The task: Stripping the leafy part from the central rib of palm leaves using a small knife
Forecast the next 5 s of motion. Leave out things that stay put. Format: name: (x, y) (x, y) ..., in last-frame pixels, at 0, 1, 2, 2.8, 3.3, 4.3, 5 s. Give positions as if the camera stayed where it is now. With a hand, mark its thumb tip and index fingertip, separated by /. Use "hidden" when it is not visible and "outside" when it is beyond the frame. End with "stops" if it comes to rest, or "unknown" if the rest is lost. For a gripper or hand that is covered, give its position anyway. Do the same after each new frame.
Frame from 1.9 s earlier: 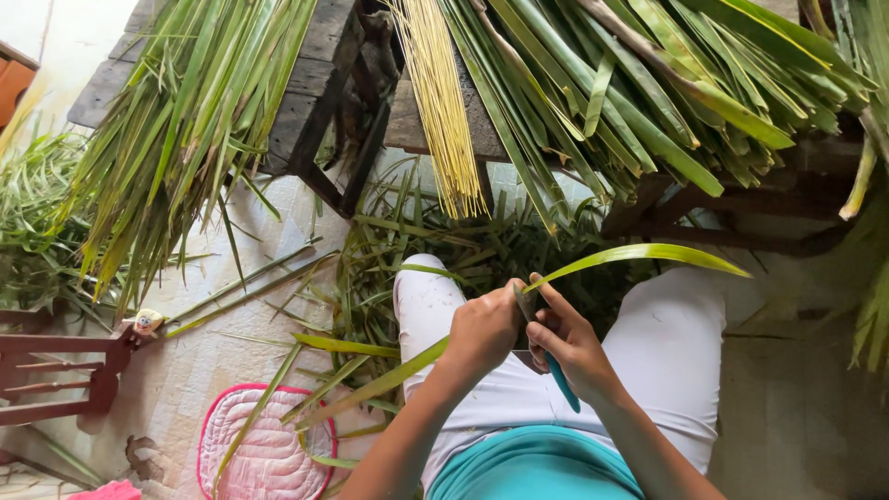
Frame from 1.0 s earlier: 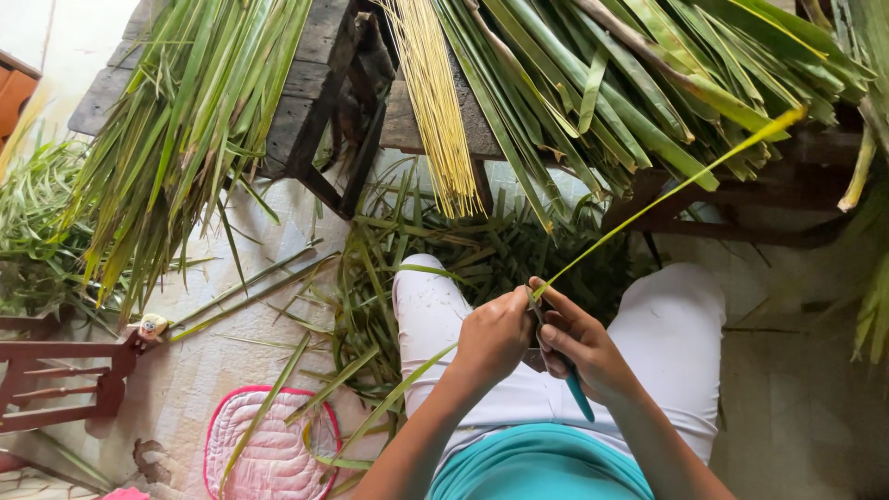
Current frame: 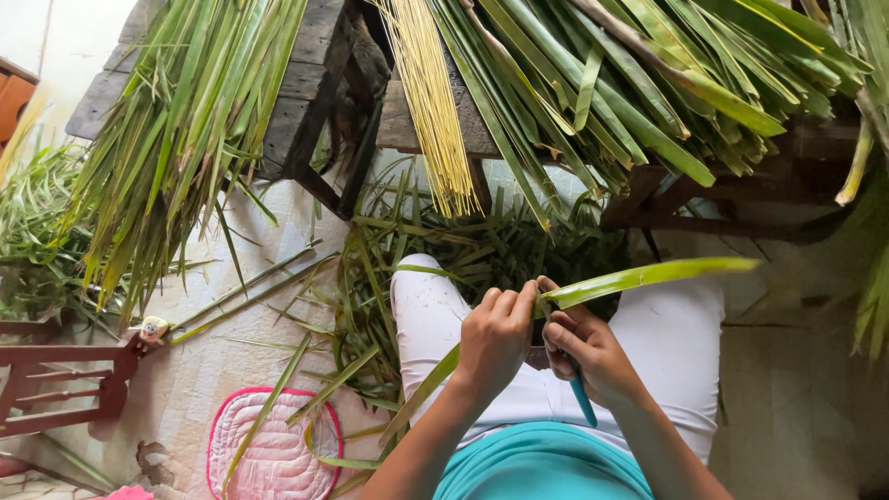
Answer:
small knife with teal handle: (569, 367) (574, 339) (640, 272) (614, 312) (608, 315) (564, 350) (608, 320)
long green palm leaf with thin rib: (539, 300) (535, 308) (468, 294) (509, 280) (528, 279) (536, 291) (531, 308)
left hand: (525, 305)/(535, 282) (513, 327)/(522, 308) (450, 315)/(452, 301) (516, 287)/(528, 283) (543, 297)/(533, 294) (532, 304)/(534, 328) (465, 354)/(458, 376)
right hand: (550, 325)/(533, 300) (566, 304)/(559, 272) (634, 242)/(640, 210) (570, 292)/(569, 265) (563, 291)/(563, 269) (547, 324)/(538, 288) (601, 289)/(591, 256)

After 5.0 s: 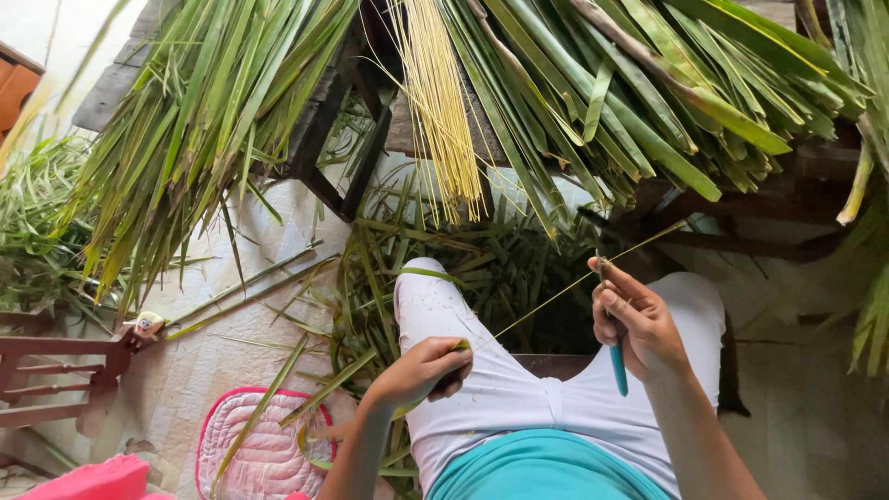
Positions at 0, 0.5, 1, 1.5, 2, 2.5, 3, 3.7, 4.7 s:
small knife with teal handle: (611, 325) (643, 318) (561, 360) (559, 373) (603, 333) (667, 305) (553, 378) (674, 309) (566, 372)
long green palm leaf with thin rib: (535, 310) (477, 309) (533, 307) (529, 313) (529, 322) (479, 323) (526, 311) (481, 310) (544, 295)
left hand: (468, 353)/(460, 374) (459, 333)/(466, 345) (516, 330)/(512, 327) (510, 333)/(511, 326) (492, 356)/(494, 348) (444, 360)/(447, 353) (500, 337)/(497, 337) (451, 340)/(450, 336) (519, 325)/(524, 311)
right hand: (605, 294)/(596, 260) (639, 280)/(634, 239) (548, 331)/(536, 298) (539, 341)/(528, 302) (599, 295)/(586, 266) (672, 266)/(671, 238) (536, 344)/(523, 309) (681, 270)/(675, 240) (550, 342)/(546, 296)

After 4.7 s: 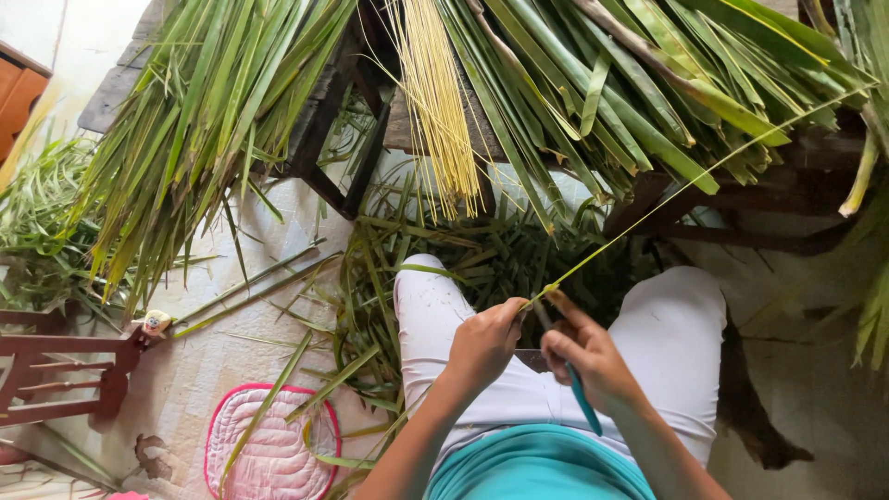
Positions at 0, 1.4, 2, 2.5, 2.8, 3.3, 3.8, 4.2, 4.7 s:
small knife with teal handle: (567, 368) (593, 334) (568, 359) (630, 320) (562, 374) (623, 330) (612, 343) (559, 371) (596, 339)
long green palm leaf with thin rib: (545, 292) (547, 309) (544, 287) (536, 298) (545, 295) (539, 310) (538, 301) (549, 297) (560, 288)
left hand: (519, 321)/(524, 308) (521, 326)/(531, 320) (512, 309)/(521, 294) (492, 329)/(500, 320) (511, 327)/(516, 311) (502, 339)/(514, 340) (491, 331)/(505, 320) (510, 328)/(518, 304) (502, 348)/(512, 328)
right hand: (550, 338)/(546, 292) (585, 295)/(582, 265) (553, 319)/(551, 283) (631, 276)/(622, 243) (546, 333)/(538, 301) (619, 288)/(610, 252) (606, 297)/(599, 261) (542, 339)/(531, 299) (591, 303)/(577, 268)

